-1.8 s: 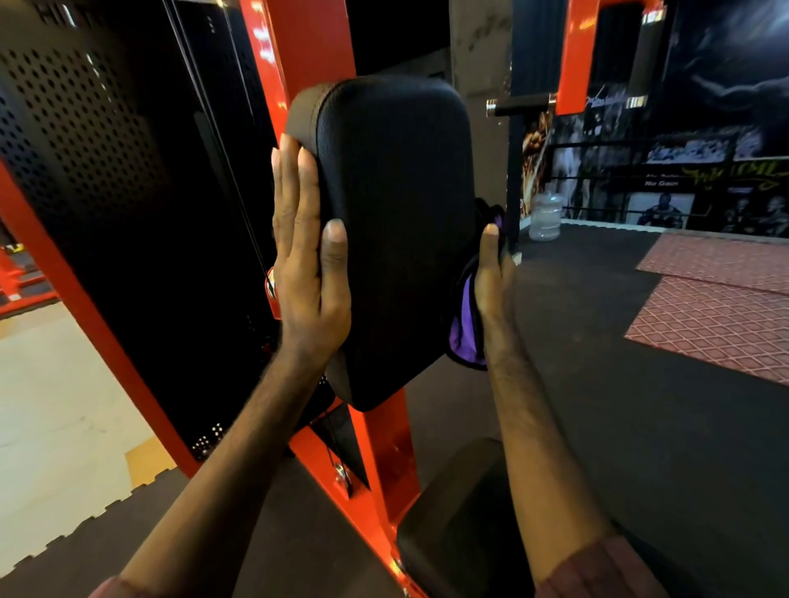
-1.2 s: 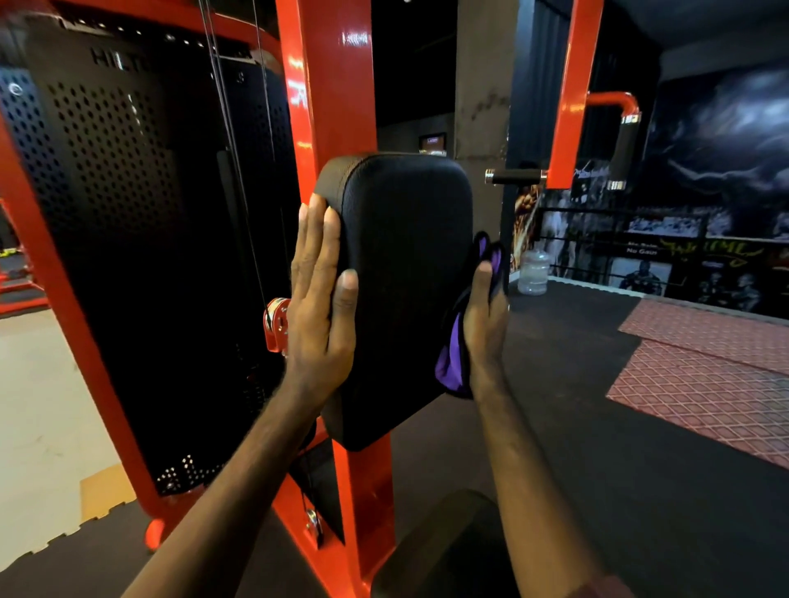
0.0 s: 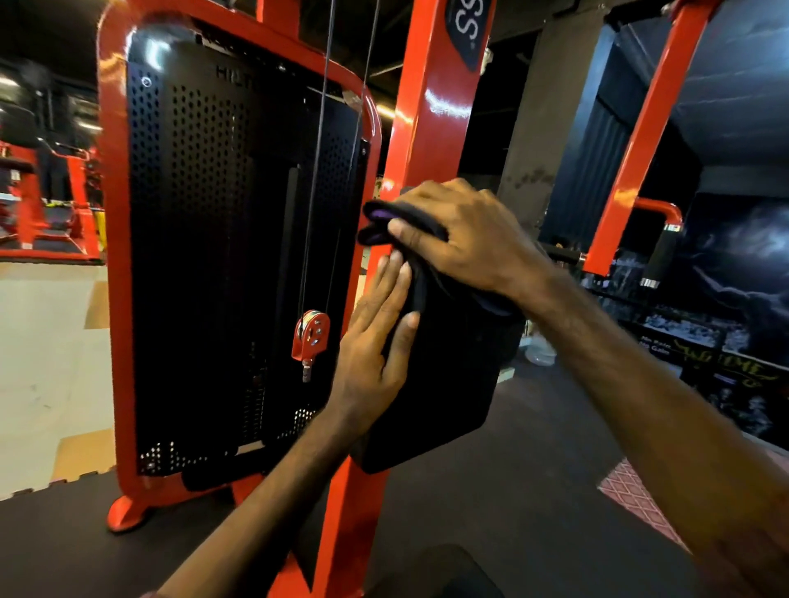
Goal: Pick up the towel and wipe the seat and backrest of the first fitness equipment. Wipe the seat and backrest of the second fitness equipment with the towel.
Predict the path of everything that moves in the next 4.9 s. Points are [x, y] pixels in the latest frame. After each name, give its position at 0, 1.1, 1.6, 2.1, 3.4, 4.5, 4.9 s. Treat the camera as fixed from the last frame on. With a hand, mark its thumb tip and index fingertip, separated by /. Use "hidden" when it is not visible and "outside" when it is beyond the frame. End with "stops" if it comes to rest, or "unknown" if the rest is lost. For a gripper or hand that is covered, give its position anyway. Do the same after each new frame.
dark grey and purple towel: [434, 253] [421, 413] [480, 465] [344, 521] outside hidden hidden
left hand: [409, 316]/[402, 274] [298, 388]/[310, 391] [401, 370]/[393, 313] [401, 375]/[392, 321] [294, 583]/[310, 564] unknown
right hand: [392, 225]/[391, 212] [359, 457]/[341, 426] [478, 489]/[494, 447] [381, 480]/[380, 473] outside/[381, 584] unknown

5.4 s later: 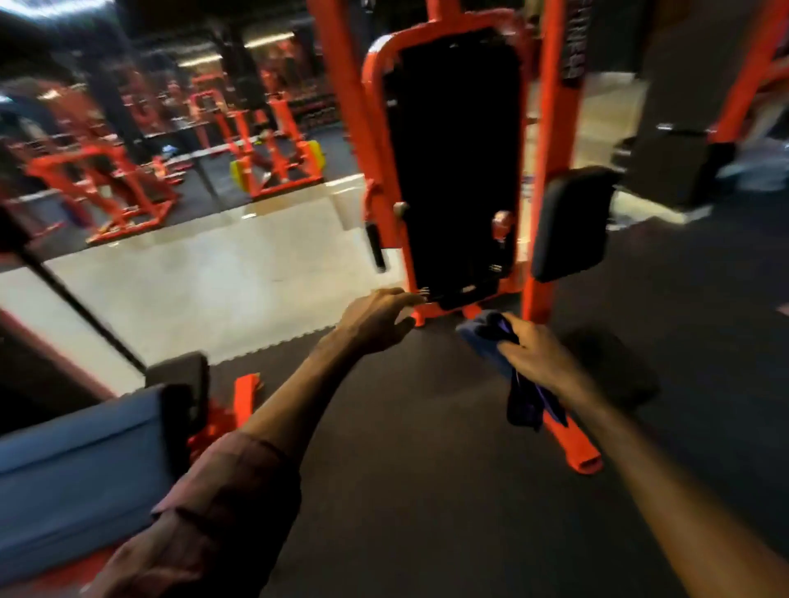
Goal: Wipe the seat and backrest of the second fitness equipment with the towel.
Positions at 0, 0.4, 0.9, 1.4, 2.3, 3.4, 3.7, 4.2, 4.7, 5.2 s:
dark grey and purple towel: [512, 365] [272, 355] [200, 321] [170, 319] [163, 381] [152, 384] [158, 380] [151, 387] [153, 396] [155, 400]
left hand: [414, 322]/[424, 301] [192, 354]/[199, 335] [135, 341]/[133, 336] [133, 369]/[120, 374] [162, 421]/[154, 437] [163, 423]/[153, 440] stops
right hand: [500, 346]/[491, 324] [256, 339]/[252, 331] [187, 310]/[177, 309] [161, 314]/[153, 317] [179, 378]/[152, 381] [159, 385]/[136, 387] [166, 378]/[142, 384] [160, 391]/[136, 400] [168, 399]/[144, 412] [172, 399]/[151, 415]

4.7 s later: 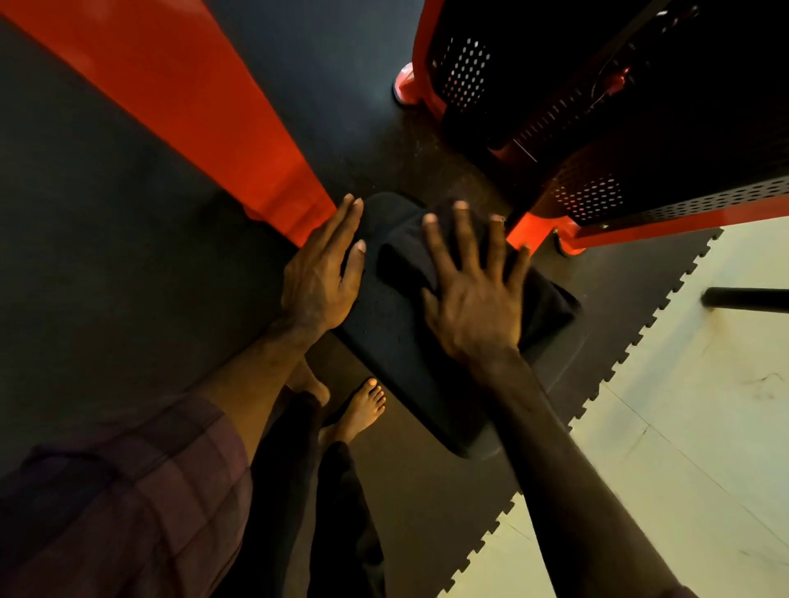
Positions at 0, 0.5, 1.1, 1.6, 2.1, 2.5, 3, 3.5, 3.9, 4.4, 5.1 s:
dark grey and purple towel: [462, 274] [445, 269] [443, 269] [409, 238] [370, 263] [368, 294] [388, 334] [448, 395] [455, 403] [471, 390] [551, 340]
left hand: [357, 241]/[351, 203] [350, 240]/[348, 204] [342, 255]/[335, 218] [316, 297]/[307, 258] [268, 310]/[274, 279] [266, 296]/[274, 270] [293, 278]/[302, 250] [330, 277]/[327, 242] [348, 279]/[326, 240] [366, 254]/[336, 221] [366, 253]/[337, 224]
right hand: [421, 295]/[436, 229] [409, 302]/[406, 235] [426, 285]/[430, 220] [379, 257]/[384, 189] [330, 290]/[324, 222] [330, 318]/[324, 252] [357, 375]/[348, 313] [410, 429]/[405, 366] [409, 431]/[415, 368] [439, 422]/[500, 376] [536, 338]/[602, 331]

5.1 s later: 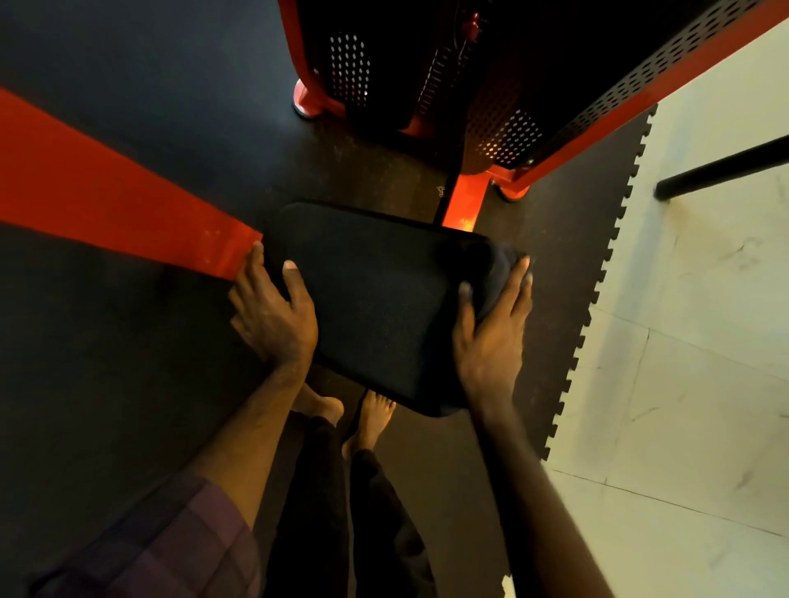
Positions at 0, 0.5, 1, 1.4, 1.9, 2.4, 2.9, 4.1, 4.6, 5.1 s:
dark grey and purple towel: [478, 284] [442, 221] [379, 207] [358, 206] [280, 234] [294, 306] [326, 313] [472, 362] [339, 370] hidden
left hand: [289, 266]/[256, 249] [289, 267]/[255, 251] [287, 268]/[257, 251] [286, 268]/[252, 253] [212, 343]/[192, 329] [208, 408]/[203, 392] [250, 379]/[242, 360] [360, 346]/[352, 294] [149, 423]/[149, 284] unknown
right hand: [462, 286]/[521, 259] [397, 215]/[429, 218] [344, 207]/[386, 214] [327, 207]/[363, 208] [243, 309]/[241, 286] [330, 386]/[315, 366] [333, 402]/[319, 375] [456, 374]/[502, 340] [322, 381]/[341, 248] unknown

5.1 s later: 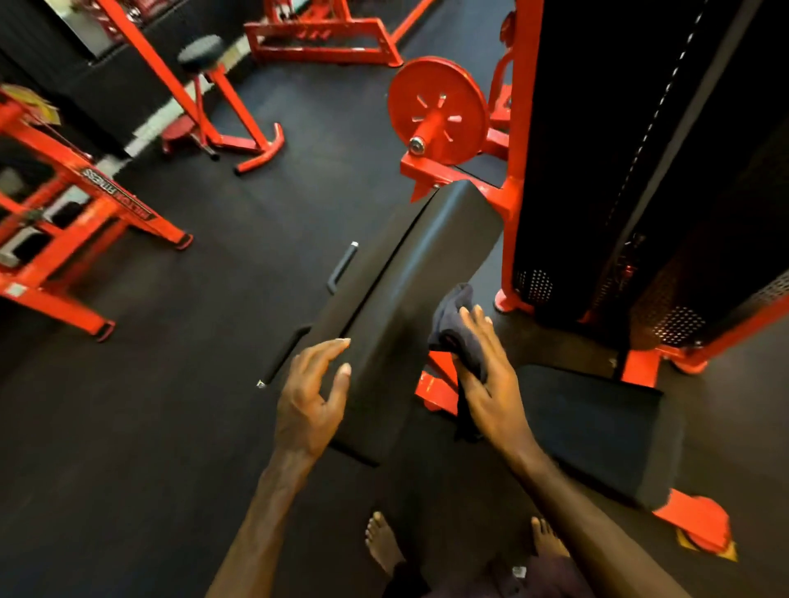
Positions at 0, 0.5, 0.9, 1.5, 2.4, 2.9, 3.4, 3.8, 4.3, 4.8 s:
dark grey and purple towel: [454, 339] [355, 373] [349, 376] [363, 349] [400, 299] [435, 267] [450, 237] [455, 219] [443, 209] [438, 209]
left hand: [340, 365]/[341, 342] [322, 375]/[333, 343] [328, 373]/[339, 342] [342, 350]/[355, 322] [370, 305]/[380, 283] [385, 284]/[393, 263] [392, 274]/[398, 254] [398, 266]/[401, 246] [397, 265]/[399, 246] [389, 265]/[388, 254]
right hand: [446, 363]/[462, 315] [325, 382]/[362, 348] [328, 383]/[365, 352] [351, 362]/[380, 335] [389, 311]/[414, 277] [423, 279]/[451, 252] [431, 237]/[462, 218] [437, 216]/[463, 195] [433, 225]/[441, 192] [436, 216]/[431, 198]

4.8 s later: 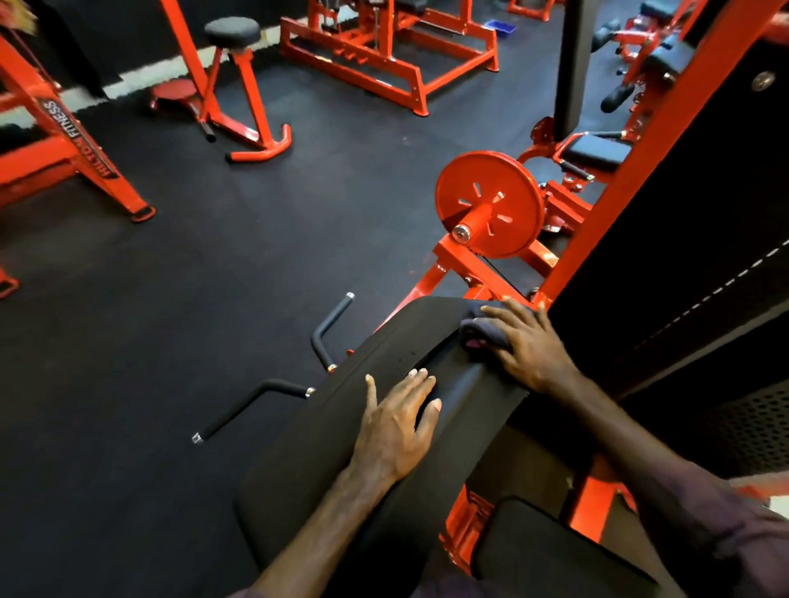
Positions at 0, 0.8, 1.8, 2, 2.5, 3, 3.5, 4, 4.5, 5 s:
dark grey and purple towel: [491, 333] [465, 343] [431, 390] [425, 405] [398, 453] [365, 506] [349, 484] [307, 500] [296, 510] [299, 475]
left hand: [432, 399]/[426, 374] [410, 404]/[406, 378] [369, 424]/[371, 399] [369, 436]/[375, 405] [326, 495]/[330, 458] [294, 530]/[306, 496] [236, 548]/[239, 534] [233, 501]/[242, 483] [238, 502]/[243, 483] [243, 484]/[250, 467]
right hand: [489, 344]/[482, 315] [447, 377]/[438, 348] [433, 419]/[406, 384] [433, 423]/[407, 388] [399, 488]/[369, 445] [372, 542]/[340, 489] [356, 511]/[339, 454] [246, 555]/[249, 496] [265, 555]/[243, 516] [274, 514]/[253, 476]

